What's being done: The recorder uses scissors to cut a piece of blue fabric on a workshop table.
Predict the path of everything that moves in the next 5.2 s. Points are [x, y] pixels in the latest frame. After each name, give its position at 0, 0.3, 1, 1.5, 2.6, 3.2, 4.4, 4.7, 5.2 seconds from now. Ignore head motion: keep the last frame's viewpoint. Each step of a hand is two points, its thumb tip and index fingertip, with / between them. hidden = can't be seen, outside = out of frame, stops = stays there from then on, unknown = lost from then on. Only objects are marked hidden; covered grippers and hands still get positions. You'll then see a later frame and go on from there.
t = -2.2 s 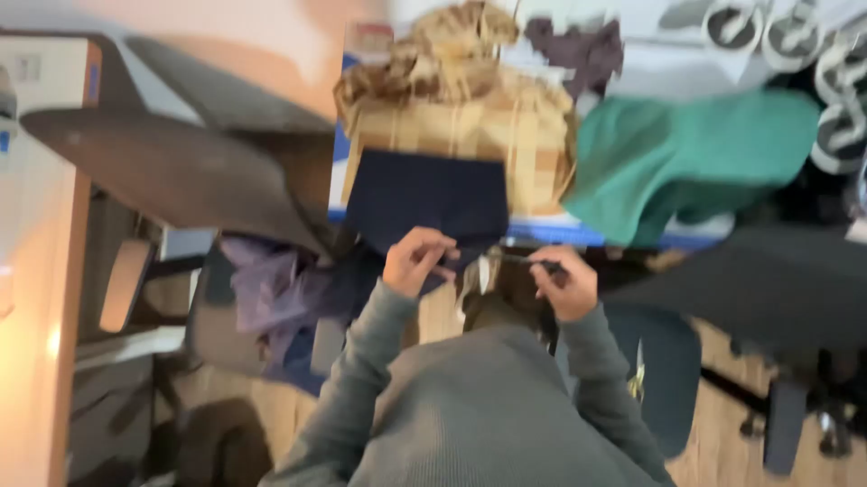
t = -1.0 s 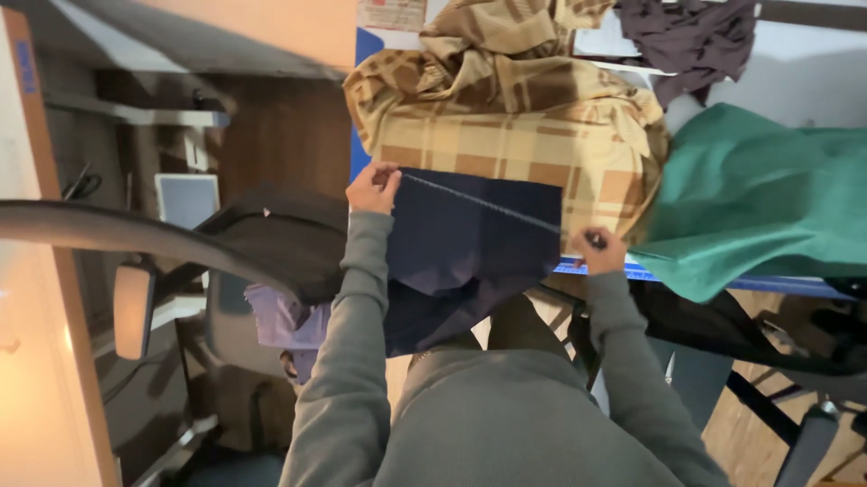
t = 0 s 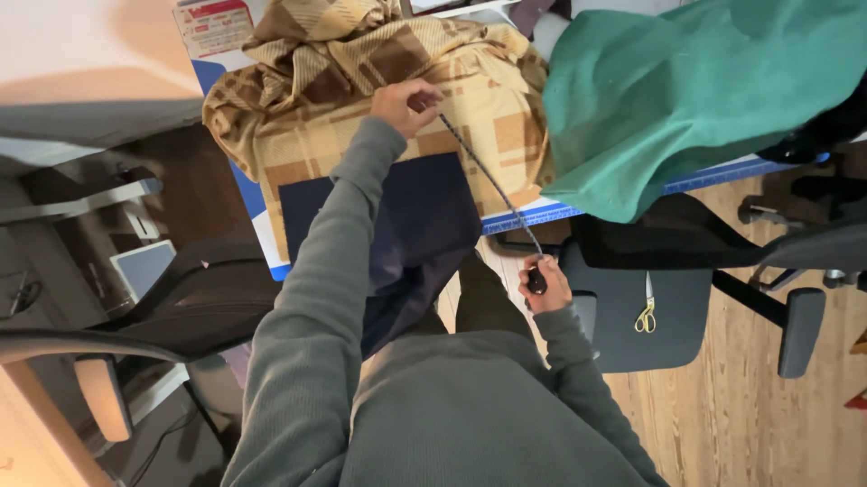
black retractable tape measure: [538, 280] [538, 283] [535, 275] [559, 270] [582, 259] [513, 265] [490, 240] stops
left hand: [438, 109]/[437, 97] [418, 99]/[417, 88] [424, 103]/[427, 91] [406, 104]/[409, 83] [385, 120]/[385, 105] [469, 152]/[466, 139] [471, 122]/[467, 115] [470, 113]/[466, 106] [464, 108]/[463, 101]
right hand: [545, 263]/[542, 265] [548, 269]/[520, 255] [534, 269]/[520, 262] [552, 281]/[557, 246] [582, 265]/[584, 245] [519, 265]/[514, 249] [500, 239]/[489, 239] [503, 240]/[487, 238] [495, 245]/[496, 232]

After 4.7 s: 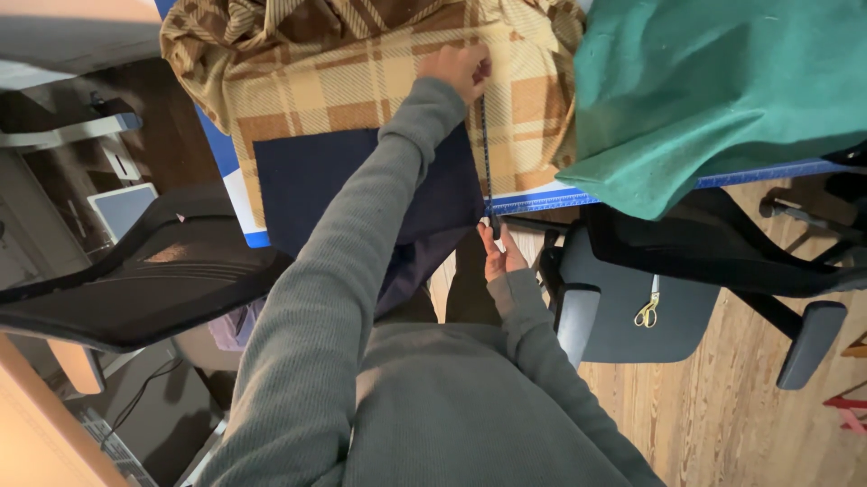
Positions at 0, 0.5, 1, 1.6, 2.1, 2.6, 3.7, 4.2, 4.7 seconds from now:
left hand: [486, 78]/[483, 69] [479, 70]/[479, 62] [475, 60]/[475, 54] [477, 57]/[477, 51] [480, 57]/[478, 52] [478, 57]/[475, 43] [469, 82]/[472, 69] [463, 103]/[474, 65] [456, 106]/[474, 63]
right hand: [509, 227]/[490, 223] [499, 235]/[502, 219] [496, 229]/[504, 208] [493, 235]/[490, 206] stops

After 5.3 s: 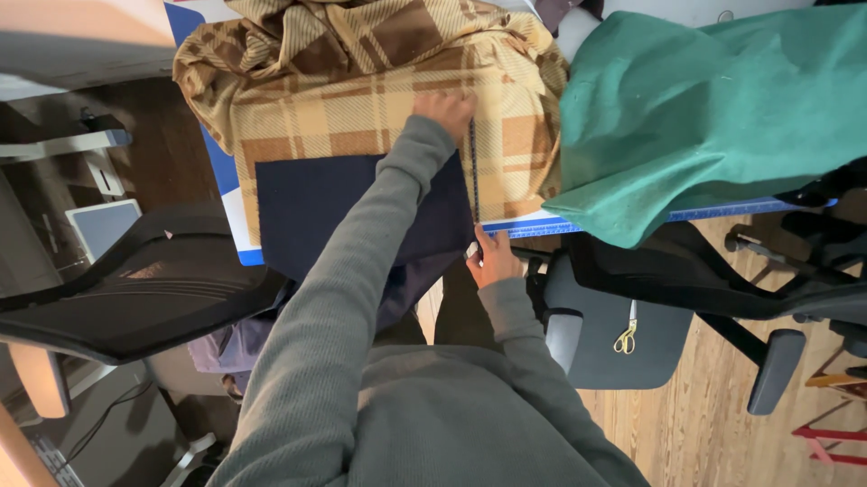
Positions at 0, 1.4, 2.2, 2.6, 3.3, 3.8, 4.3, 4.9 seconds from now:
black retractable tape measure: [480, 252] [512, 265] [619, 311] stops
navy blue fabric: [420, 239] [420, 239] [420, 239] [420, 239] [369, 240] [349, 242] [362, 213] [362, 208]
left hand: [465, 107]/[464, 103] [486, 254]/[476, 251] [378, 350]/[373, 342] [301, 286]/[292, 283] [282, 276]/[276, 286] [251, 244]/[249, 233] [247, 206]/[233, 201] [254, 213]/[246, 213]
right hand: [473, 256]/[476, 226] [511, 280]/[521, 256] [639, 339]/[632, 333] [525, 328]/[527, 316] [447, 257]/[453, 243] [447, 234]/[452, 204] [457, 191]/[467, 182] [455, 175]/[471, 169]

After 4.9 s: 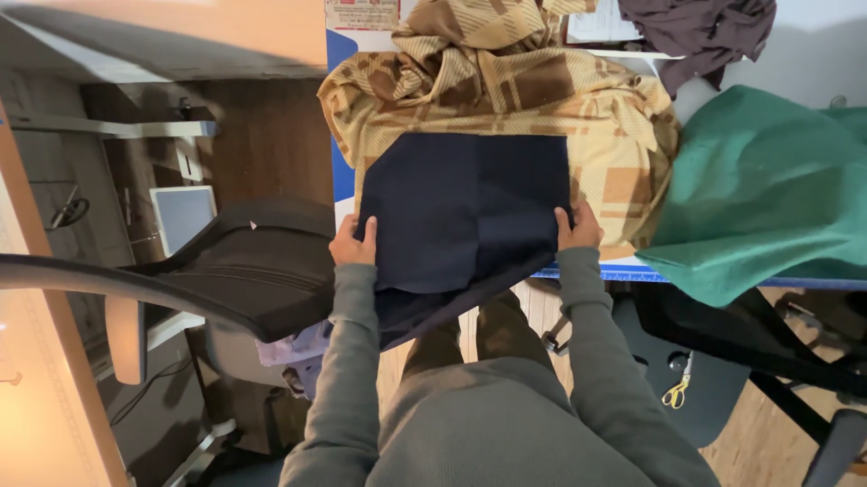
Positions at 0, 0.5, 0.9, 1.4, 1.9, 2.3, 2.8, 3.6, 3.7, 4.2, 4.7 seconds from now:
navy blue fabric: [463, 227] [467, 223] [465, 221] [465, 225] [478, 225] [475, 225] [474, 236] [474, 240] [476, 242] [472, 224] [473, 224]
left hand: [373, 218]/[362, 217] [391, 157]/[373, 152] [399, 169]/[388, 139] [460, 185]/[457, 148] [508, 208]/[517, 160] [509, 206]/[519, 160] [508, 208]/[519, 159] [503, 214]/[514, 167] [513, 226]/[518, 184] [512, 279]/[527, 236] [463, 226]/[445, 179]
right hand: [557, 210]/[572, 206] [558, 209]/[572, 209] [555, 210]/[573, 207] [555, 211]/[573, 208] [563, 223]/[564, 226] [527, 278]/[524, 283] [563, 278]/[568, 281] [570, 280]/[586, 278] [590, 246]/[600, 241] [533, 192]/[545, 147] [501, 198]/[518, 153]

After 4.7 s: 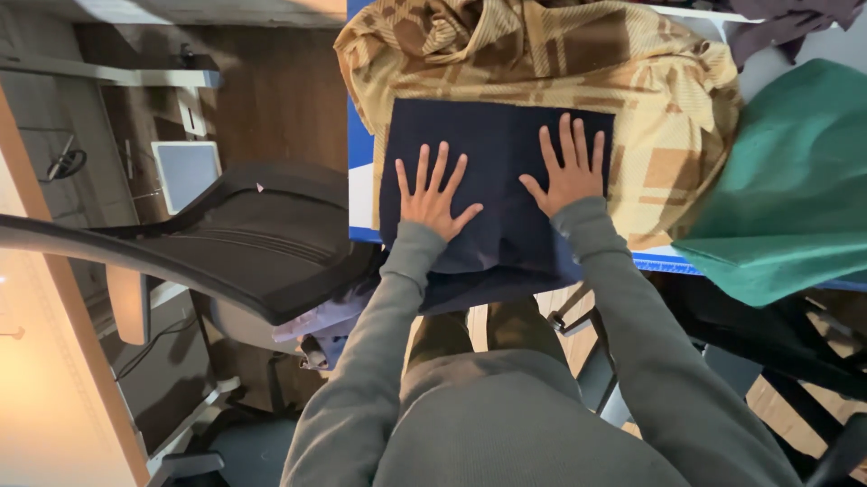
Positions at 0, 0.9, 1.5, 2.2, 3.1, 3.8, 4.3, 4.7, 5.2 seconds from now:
left hand: [480, 206]/[464, 155] [462, 237]/[458, 173] [509, 204]/[508, 150] [505, 194]/[504, 141] [461, 171]/[446, 118] [449, 231]/[424, 196] [393, 254]/[389, 241] [410, 258]/[410, 247] [401, 274]/[398, 275]
right hand: [522, 177]/[546, 128] [517, 195]/[547, 135] [514, 189]/[541, 141] [510, 190]/[540, 140] [523, 166]/[547, 122] stops

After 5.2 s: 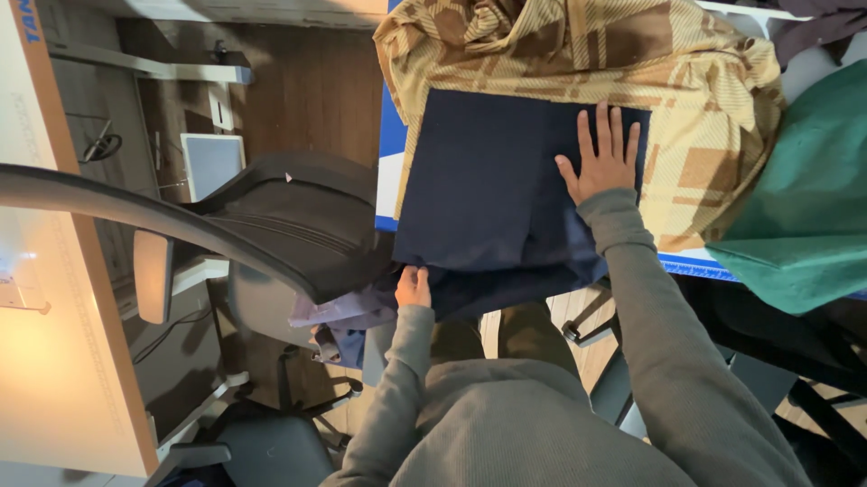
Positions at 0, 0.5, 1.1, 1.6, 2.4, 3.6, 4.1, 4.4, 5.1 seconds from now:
left hand: [423, 267]/[419, 269] [415, 281]/[406, 273] [550, 202]/[563, 155] [552, 211]/[568, 158] [555, 212]/[571, 157] [552, 198]/[563, 144] [599, 267]/[608, 221] [573, 353]/[575, 318] [549, 402]/[542, 381]
right hand: [557, 158]/[583, 113] [558, 157]/[585, 111] [686, 250]/[670, 251] [606, 277]/[601, 267] [628, 272]/[639, 272] [588, 244]/[611, 211] [708, 428]/[705, 429] [677, 409]/[677, 405] [708, 395]/[723, 400]

